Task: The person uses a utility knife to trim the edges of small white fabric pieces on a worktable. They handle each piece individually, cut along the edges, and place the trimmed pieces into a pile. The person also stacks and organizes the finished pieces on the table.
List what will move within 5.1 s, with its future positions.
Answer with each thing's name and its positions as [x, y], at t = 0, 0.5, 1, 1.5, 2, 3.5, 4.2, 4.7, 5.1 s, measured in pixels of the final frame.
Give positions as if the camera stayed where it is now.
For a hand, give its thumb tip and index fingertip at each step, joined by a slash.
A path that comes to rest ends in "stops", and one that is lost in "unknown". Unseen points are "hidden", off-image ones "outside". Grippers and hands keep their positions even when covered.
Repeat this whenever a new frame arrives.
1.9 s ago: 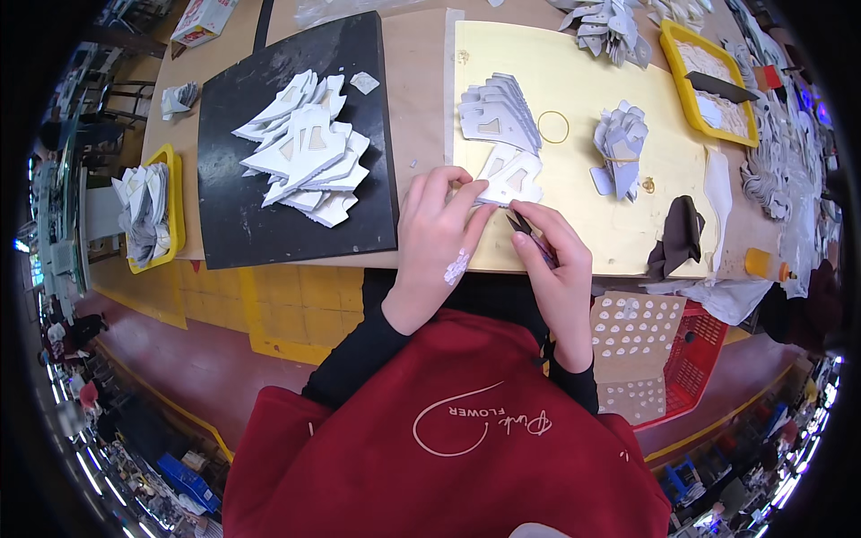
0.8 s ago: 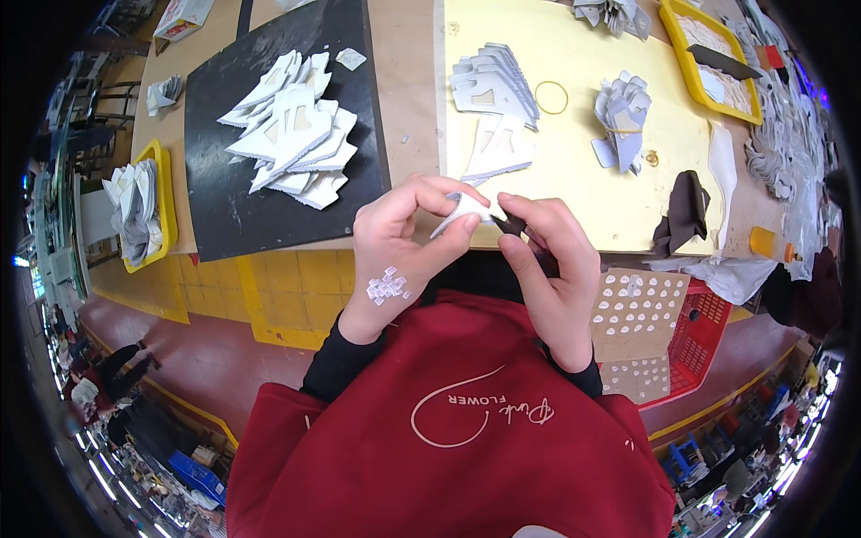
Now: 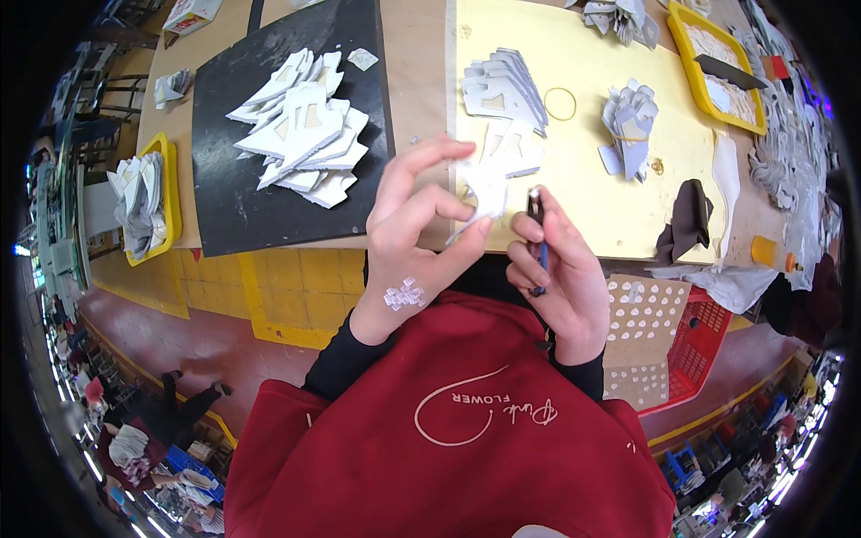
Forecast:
small dark thread snips: [537, 237] [521, 269] [569, 238] [544, 229] [537, 232] [542, 273] [527, 212] [546, 223] [532, 246]
white cut-out fabric piece: [482, 192] [335, 116] [313, 118] [313, 118] [313, 118] hidden hidden hidden hidden
white cut-out fabric piece: [513, 149] [513, 149] [513, 158] [501, 171] [465, 191] [331, 120] stops
white cut-out fabric piece: hidden hidden hidden [498, 157] [498, 157] [498, 157] [501, 214] [477, 202] [477, 213]
left hand: [478, 217]/[461, 217] [314, 139]/[303, 147] [499, 186]/[483, 161] [474, 188]/[467, 175] [467, 217]/[453, 207] [305, 144]/[293, 143] [490, 221]/[484, 211] [475, 211]/[467, 200] [491, 228]/[474, 216]
right hand: [548, 220]/[526, 198] [501, 279]/[498, 220] [553, 243]/[554, 197] [529, 231]/[531, 187] [521, 239]/[528, 189] [534, 283]/[516, 215] [520, 225]/[516, 174] [528, 235]/[545, 192] [504, 244]/[503, 213]

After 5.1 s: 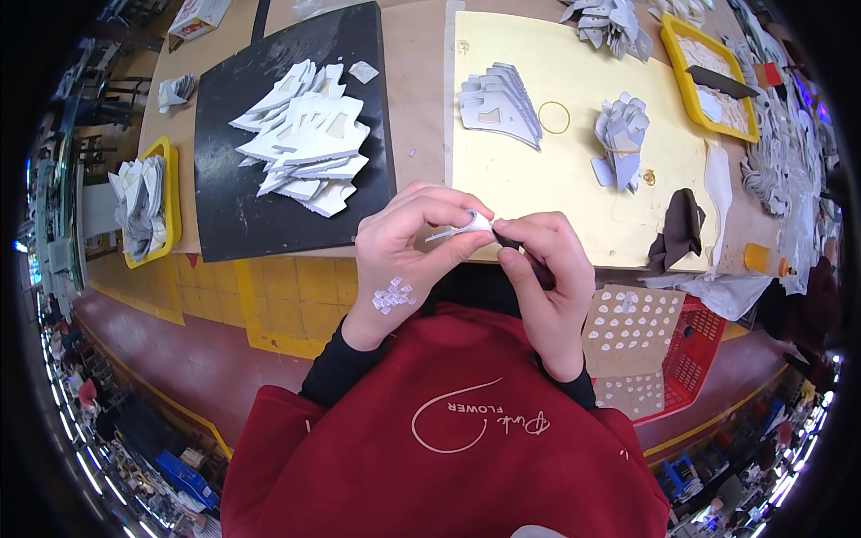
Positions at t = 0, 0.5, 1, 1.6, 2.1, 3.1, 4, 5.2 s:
small dark thread snips: [525, 256] [518, 249] [509, 245] [468, 274] [553, 227] [541, 205] [569, 192] [575, 215]
white cut-out fabric piece: [472, 223] [476, 226] [476, 225] [486, 185] [306, 134] stops
white cut-out fabric piece: [495, 116] [495, 116] [495, 116] [495, 116] [495, 116] hidden hidden [518, 207]
fanned stack of grey-white fabric pieces: [500, 94] [500, 94] [500, 94] [500, 94] [500, 94] [514, 148] [514, 136] [503, 134]
left hand: [485, 238]/[469, 227] [489, 239]/[475, 230] [487, 236]/[475, 228] [465, 194]/[451, 187] [399, 122]/[370, 88] [496, 217]/[498, 173] [493, 195]/[498, 139] [504, 239]/[494, 225]
right hand: [498, 254]/[497, 223] [501, 252]/[497, 223] [501, 254]/[494, 216] [465, 303]/[422, 262] [539, 244]/[539, 198] [528, 203]/[543, 159] [540, 183]/[546, 175] [534, 207]/[539, 190]

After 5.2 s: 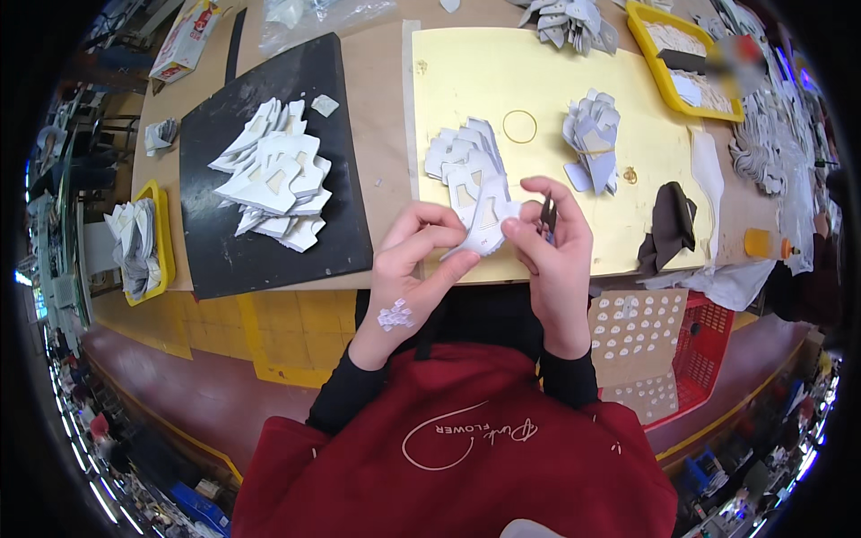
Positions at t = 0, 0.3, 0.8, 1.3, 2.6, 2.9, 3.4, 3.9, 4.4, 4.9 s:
small dark thread snips: [548, 221] [498, 220] [480, 253] [478, 252] [508, 238] [460, 252] [476, 257] [477, 251] [467, 248] [449, 298]
white cut-out fabric piece: [487, 219] [443, 220] [433, 238] [436, 242] [269, 167] stops
white cut-out fabric piece: [467, 186] [467, 186] [467, 186] [467, 186] [467, 214] [439, 252] [443, 241] [450, 243] [442, 237] [462, 177]
left hand: [476, 254]/[465, 240] [447, 237]/[434, 229] [444, 243]/[425, 244] [447, 250]/[429, 249] [461, 232]/[441, 226] [446, 277]/[437, 262] [454, 256]/[441, 244] [455, 256]/[443, 244] [450, 250]/[437, 240] [442, 212]/[425, 208]
right hand: [503, 218]/[508, 199] [474, 229]/[471, 200] [470, 257]/[460, 224] [471, 256]/[457, 229] [499, 248]/[494, 208] [464, 268]/[451, 233] [471, 268]/[459, 241] [474, 262]/[463, 238] [465, 264]/[455, 228] [438, 308]/[403, 291]

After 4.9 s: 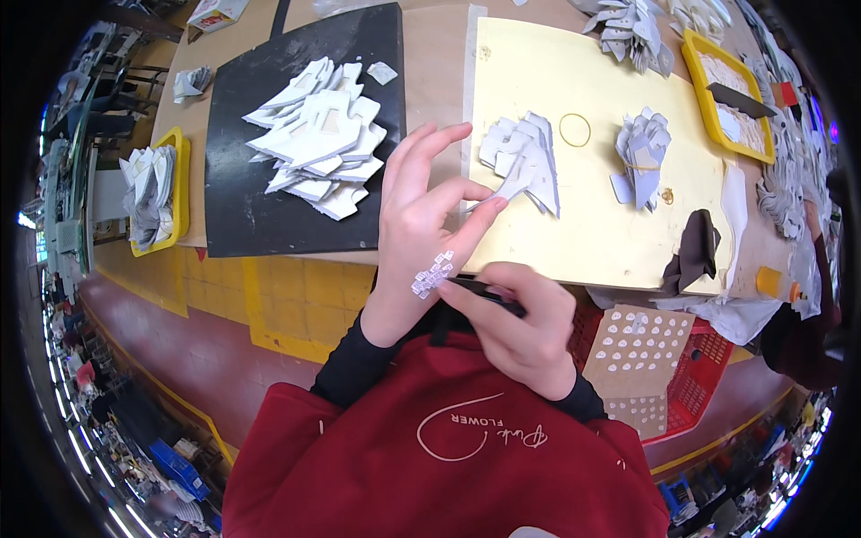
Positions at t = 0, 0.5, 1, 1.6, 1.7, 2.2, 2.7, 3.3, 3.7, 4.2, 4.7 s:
small dark thread snips: [491, 295] [569, 247] [569, 239] [537, 237] [538, 249] [523, 260] [525, 259] [534, 256] [524, 261] [507, 281] [615, 240]
white cut-out fabric piece: [519, 175] [334, 126] [334, 126] [334, 126] [334, 126] [334, 126] [334, 126] [334, 126] [334, 126] [334, 126] hidden
white cut-out fabric piece: [528, 173] [528, 173] [528, 219] [486, 223] [480, 224] [475, 232] [479, 233] [481, 230] [487, 230] [500, 168] [321, 122]
left hand: [493, 206]/[477, 199] [350, 142]/[319, 120] [522, 240]/[508, 235] [479, 226]/[466, 222] [479, 229]/[467, 225] [484, 235]/[466, 230] [482, 236]/[464, 232] [485, 232]/[467, 232] [485, 235]/[473, 233] [481, 179]/[466, 184] [444, 137]/[409, 99]
right hand: [476, 303]/[448, 282] [543, 243]/[564, 195] [535, 233]/[543, 211] [519, 251]/[514, 211] [520, 253]/[521, 209] [504, 259]/[497, 231] [534, 243]/[506, 223] [536, 246]/[516, 215] [523, 248]/[502, 218] [499, 306]/[461, 273] [585, 249]/[609, 202]

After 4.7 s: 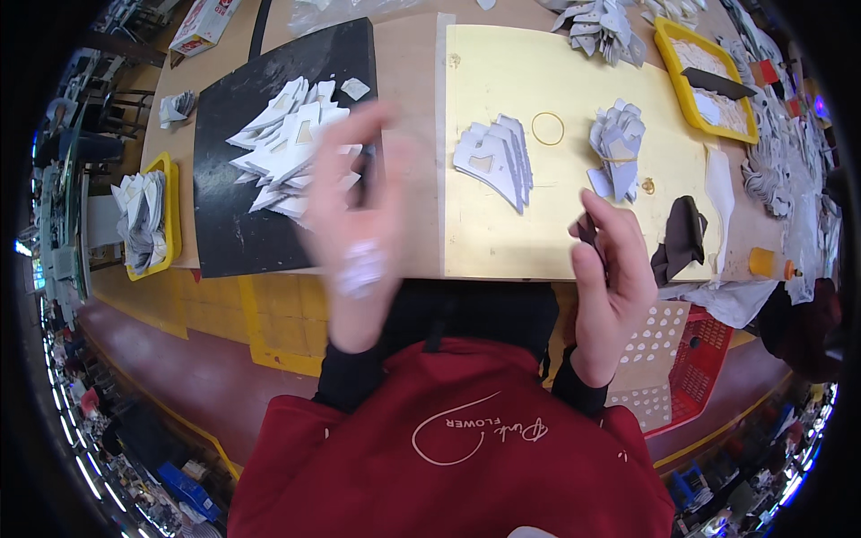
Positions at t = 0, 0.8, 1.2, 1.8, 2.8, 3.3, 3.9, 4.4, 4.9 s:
small dark thread snips: [591, 235] [528, 220] [541, 231] [573, 223] [598, 235] [521, 243] [509, 260] [494, 249] [505, 253]
white cut-out fabric piece: [486, 163] [492, 212] [507, 216] [507, 221] [543, 215] [464, 210] [457, 227] [457, 227] [475, 227]
left hand: [414, 148]/[379, 114] [480, 226]/[476, 194] [489, 228]/[492, 187] [486, 222]/[493, 222] [520, 257]/[513, 240] [469, 226]/[457, 227] [468, 241]/[446, 242] [466, 243]/[452, 244] [463, 233]/[448, 236]
right hand: [562, 247]/[581, 198] [510, 220]/[515, 192] [523, 217]/[534, 208] [539, 218]/[544, 218] [568, 217]/[574, 219] [496, 248]/[499, 210] [483, 261]/[480, 229] [489, 263]/[484, 214] [514, 240]/[490, 215]

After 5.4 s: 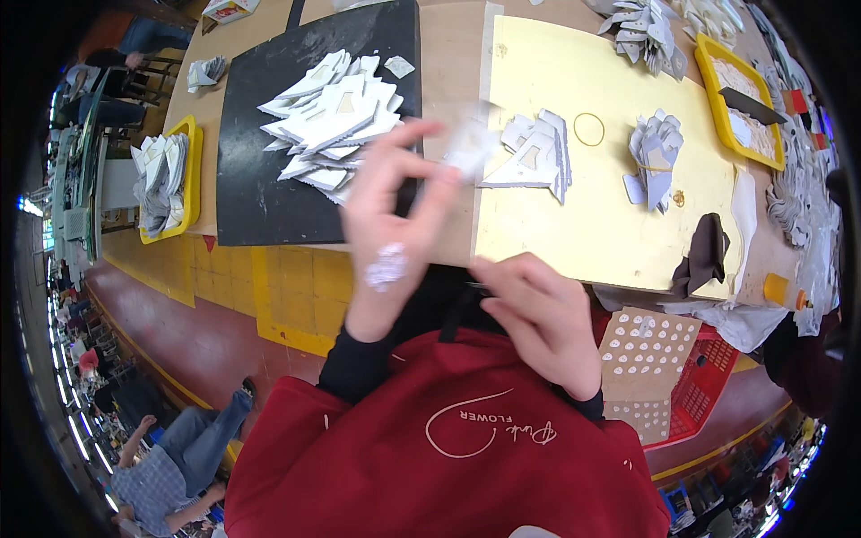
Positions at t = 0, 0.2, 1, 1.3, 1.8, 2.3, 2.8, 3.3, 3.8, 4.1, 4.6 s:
small dark thread snips: [487, 289] [569, 251] [540, 244] [560, 254] [547, 260] [550, 264] [552, 270] [539, 256] [538, 267] [558, 257] [561, 270]
white cut-out fabric piece: [467, 145] [337, 118] [337, 118] [337, 118] [337, 118] [337, 118] [337, 118] [337, 118] [337, 118] [337, 118] hidden
white cut-out fabric piece: [529, 163] [529, 163] [509, 221] [507, 220] [503, 229] [500, 229] [503, 232] [503, 231] [504, 226] [515, 199] [327, 117]
left hand: [451, 176]/[438, 179] [309, 128]/[296, 126] [520, 246]/[508, 235] [519, 243]/[503, 237] [516, 251]/[506, 242] [519, 254]/[504, 244] [521, 255]/[505, 249] [521, 252]/[501, 245] [519, 246]/[504, 240] [510, 227]/[495, 221] [289, 126]/[272, 120]
right hand: [490, 304]/[467, 254] [558, 269]/[561, 219] [531, 259]/[525, 214] [539, 260]/[540, 209] [527, 264]/[529, 224] [528, 265]/[527, 232] [528, 267]/[525, 236] [528, 271]/[525, 236] [537, 255]/[521, 225] [554, 262]/[546, 230] [542, 282]/[547, 225]

